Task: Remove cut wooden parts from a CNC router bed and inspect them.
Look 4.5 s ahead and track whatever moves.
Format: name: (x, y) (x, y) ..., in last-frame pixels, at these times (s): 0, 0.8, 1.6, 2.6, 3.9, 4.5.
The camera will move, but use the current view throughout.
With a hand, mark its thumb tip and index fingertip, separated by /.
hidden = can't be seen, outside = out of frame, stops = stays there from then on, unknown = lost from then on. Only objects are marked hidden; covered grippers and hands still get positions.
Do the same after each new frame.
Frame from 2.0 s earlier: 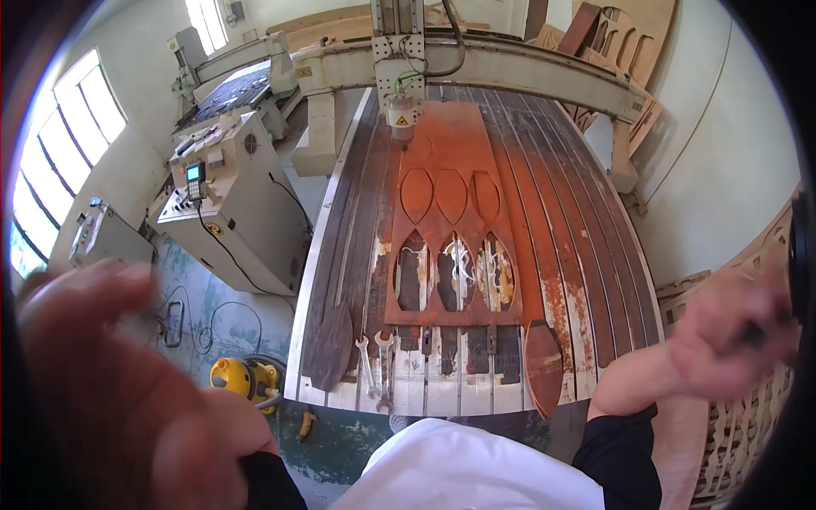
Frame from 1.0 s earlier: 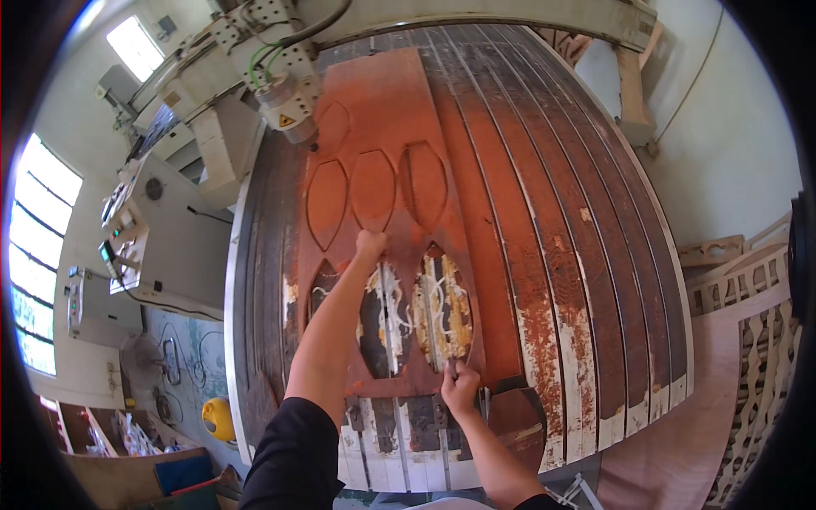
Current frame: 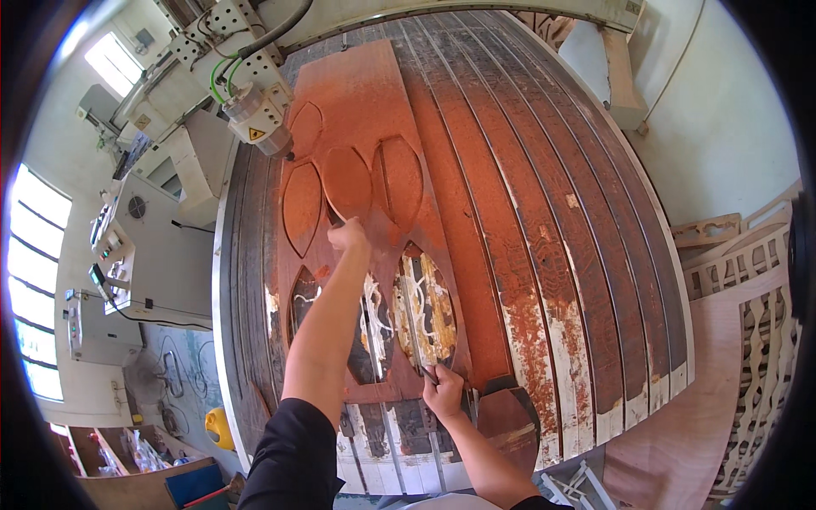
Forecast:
leaf-shaped reddish wooden piece: (347, 185) (341, 208) (383, 324) stops
leaf-shaped wooden piece with dark back: (301, 208) (301, 208) (301, 208) (299, 205) (265, 259) (282, 317)
thin metal scraper blade: (428, 375) (434, 372) (455, 355) (461, 364) (474, 339) (470, 441)
left hand: (353, 222)/(345, 223) (351, 247)/(344, 239) (380, 358)/(378, 352) (325, 240)/(315, 237) (290, 282)/(285, 272) (300, 319)/(303, 310)
right hand: (429, 368)/(434, 378) (433, 365)/(438, 373) (447, 352)/(447, 362) (457, 356)/(456, 364) (464, 345)/(462, 356) (458, 454)/(464, 452)

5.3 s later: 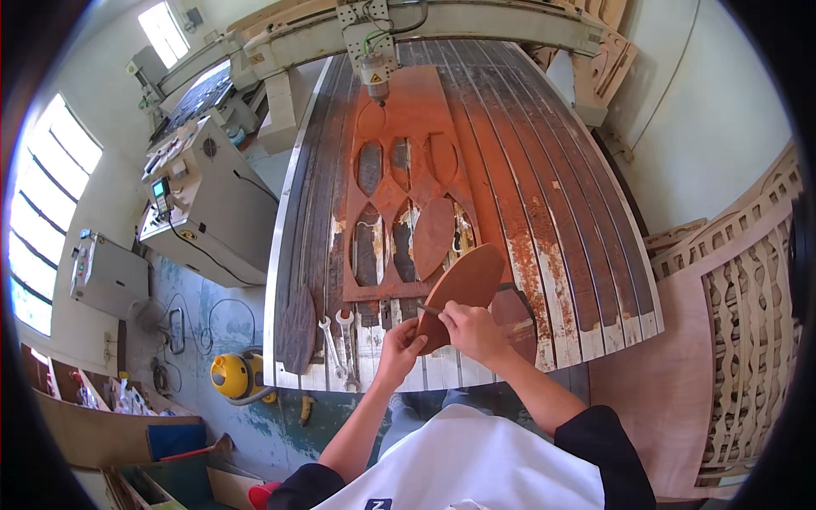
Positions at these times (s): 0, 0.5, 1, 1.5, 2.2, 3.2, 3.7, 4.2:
leaf-shaped wooden piece with dark back: (460, 293) (430, 315) (426, 325) (440, 314) (408, 310) (425, 281) (427, 291) (444, 303)
thin metal scraper blade: (431, 310) (486, 295) (483, 292) (464, 286) (474, 307) (467, 280) (517, 230) (530, 220)
left hand: (426, 338)/(424, 320) (403, 354)/(403, 337) (417, 329)/(415, 317) (409, 334)/(407, 324) (389, 324)/(399, 305) (402, 283)/(404, 263) (403, 297)/(415, 279) (416, 301)/(433, 302)
right hand: (451, 304)/(461, 306) (480, 300)/(481, 308) (482, 308)/(490, 309) (476, 298)/(487, 301) (487, 305)/(498, 309) (471, 303)/(484, 312) (517, 240)/(523, 239) (505, 226)/(503, 237)

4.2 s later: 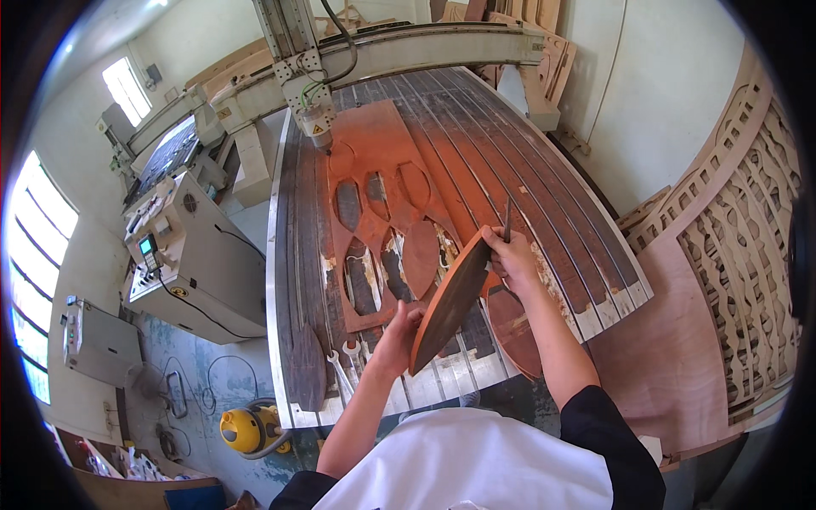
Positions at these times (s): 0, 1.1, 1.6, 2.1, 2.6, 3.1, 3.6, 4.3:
leaf-shaped wooden piece with dark back: (451, 301) (443, 287) (442, 316) (437, 315) (416, 301) (408, 301) (397, 299) (407, 277)
thin metal scraper blade: (507, 219) (501, 225) (473, 264) (446, 263) (413, 287) (431, 274) (446, 284) (453, 262)
left hand: (422, 311)/(437, 310) (423, 324)/(418, 304) (433, 302)/(424, 281) (429, 293)/(422, 281) (414, 294)/(404, 293) (406, 295)/(395, 281) (390, 306)/(378, 298) (369, 292)/(386, 289)
right hand: (487, 229)/(487, 239) (495, 237)/(497, 241) (461, 278)/(459, 272) (443, 276)/(448, 276) (442, 288)/(448, 290) (432, 282)/(439, 285) (447, 288)/(452, 296) (448, 287)/(443, 289)

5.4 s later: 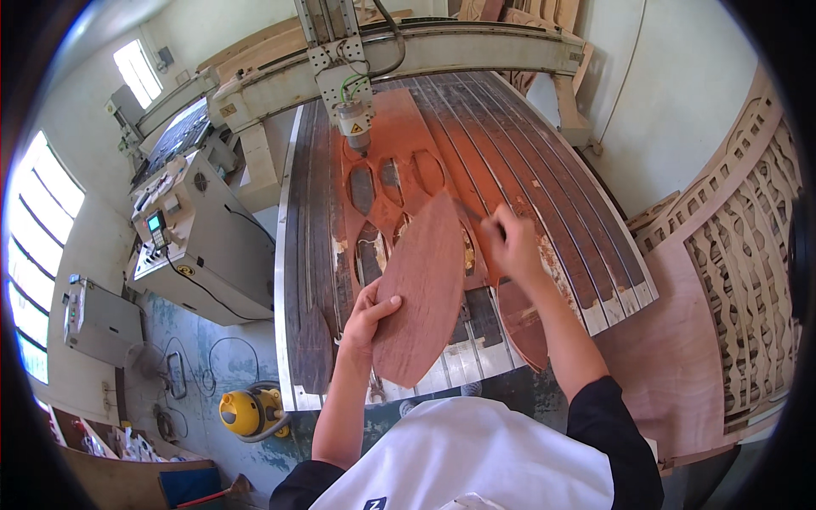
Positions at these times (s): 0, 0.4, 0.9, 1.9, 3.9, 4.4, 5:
leaf-shaped wooden piece with dark back: (420, 291) (416, 305) (413, 252) (389, 281) (515, 303) (529, 315) (525, 326)
thin metal scraper blade: (474, 214) (481, 231) (456, 318) (434, 345) (574, 352) (592, 374) (584, 336)
left hand: (399, 299)/(402, 276) (395, 316)/(399, 290) (401, 283)/(396, 262) (369, 284)/(395, 253) (499, 307)/(500, 301) (509, 341)/(527, 333) (441, 272)/(415, 260)
right hand: (486, 223)/(496, 229) (488, 235)/(495, 241) (436, 318)/(441, 308) (427, 344)/(427, 323) (558, 356)/(557, 358) (589, 369)/(591, 369) (574, 341)/(576, 346)

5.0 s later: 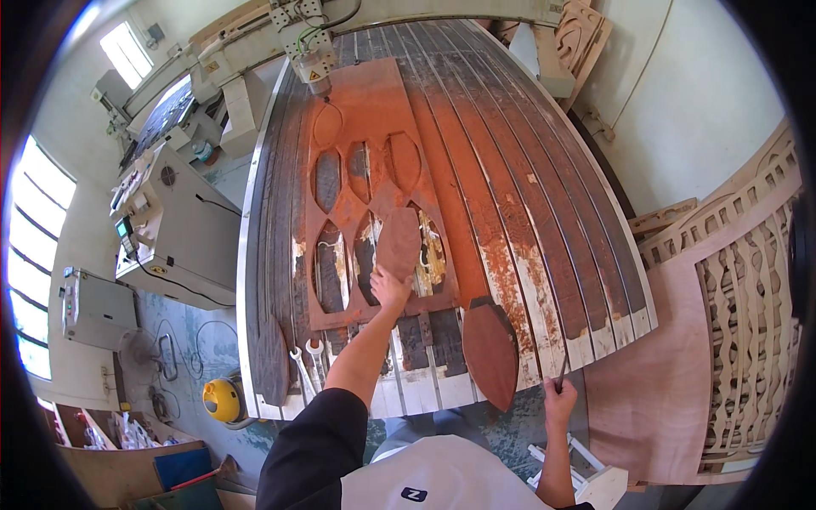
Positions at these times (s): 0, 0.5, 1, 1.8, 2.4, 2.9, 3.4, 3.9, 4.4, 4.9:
leaf-shaped reddish wooden piece: (398, 246) (402, 249) (435, 304) (376, 389) (348, 395) (338, 390) (299, 374) (306, 372) (299, 353) (302, 343)
thin metal scraper blade: (561, 374) (545, 343) (439, 311) (433, 297) (376, 309) (395, 304) (421, 330) (415, 335) (409, 345) (364, 376)
left hand: (409, 279)/(380, 264) (397, 260)/(383, 253) (415, 313)/(415, 298) (381, 361)/(377, 321) (361, 346)/(352, 326) (347, 350)/(336, 329) (294, 353)/(273, 329) (269, 328)/(265, 304) (317, 346)/(316, 315) (314, 335)/(310, 312)
right hand: (549, 378)/(550, 384) (542, 354)/(541, 352) (460, 320)/(464, 319) (420, 316)/(422, 308) (375, 331)/(382, 335) (402, 319)/(407, 318) (429, 322)/(432, 320) (406, 351)/(416, 341) (384, 368)/(390, 363) (387, 386)/(390, 386)

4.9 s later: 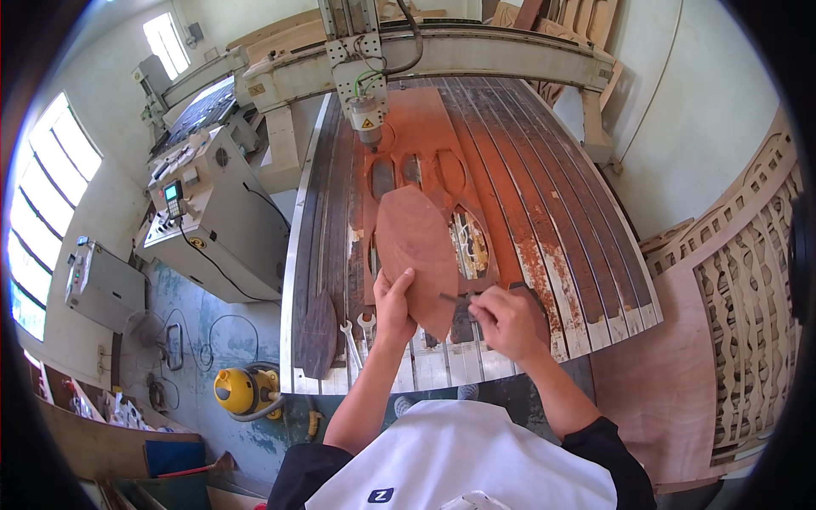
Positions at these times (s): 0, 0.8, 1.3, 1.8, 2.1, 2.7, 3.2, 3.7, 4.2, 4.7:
leaf-shaped reddish wooden piece: (417, 259) (413, 267) (414, 277) (432, 322) (424, 316) (435, 310) (436, 287) (446, 280) (419, 276) (418, 259)
thin metal scraper blade: (456, 300) (507, 261) (461, 307) (495, 198) (444, 276) (476, 236) (471, 236) (485, 240) (516, 258) (462, 300)
left hand: (410, 270)/(403, 256) (338, 264)/(380, 251) (390, 267)/(388, 250) (418, 301)/(420, 273) (413, 297)/(413, 271) (422, 301)/(420, 270) (420, 301)/(416, 269) (425, 306)/(424, 281) (401, 276)/(392, 262) (411, 267)/(418, 261)
right hand: (474, 308)/(478, 306) (490, 274)/(485, 269) (472, 300)/(480, 300) (500, 207)/(507, 212) (471, 267)/(477, 267) (491, 242)/(502, 244) (499, 237)/(509, 244) (492, 254)/(502, 256) (504, 252)/(510, 255) (450, 310)/(459, 296)

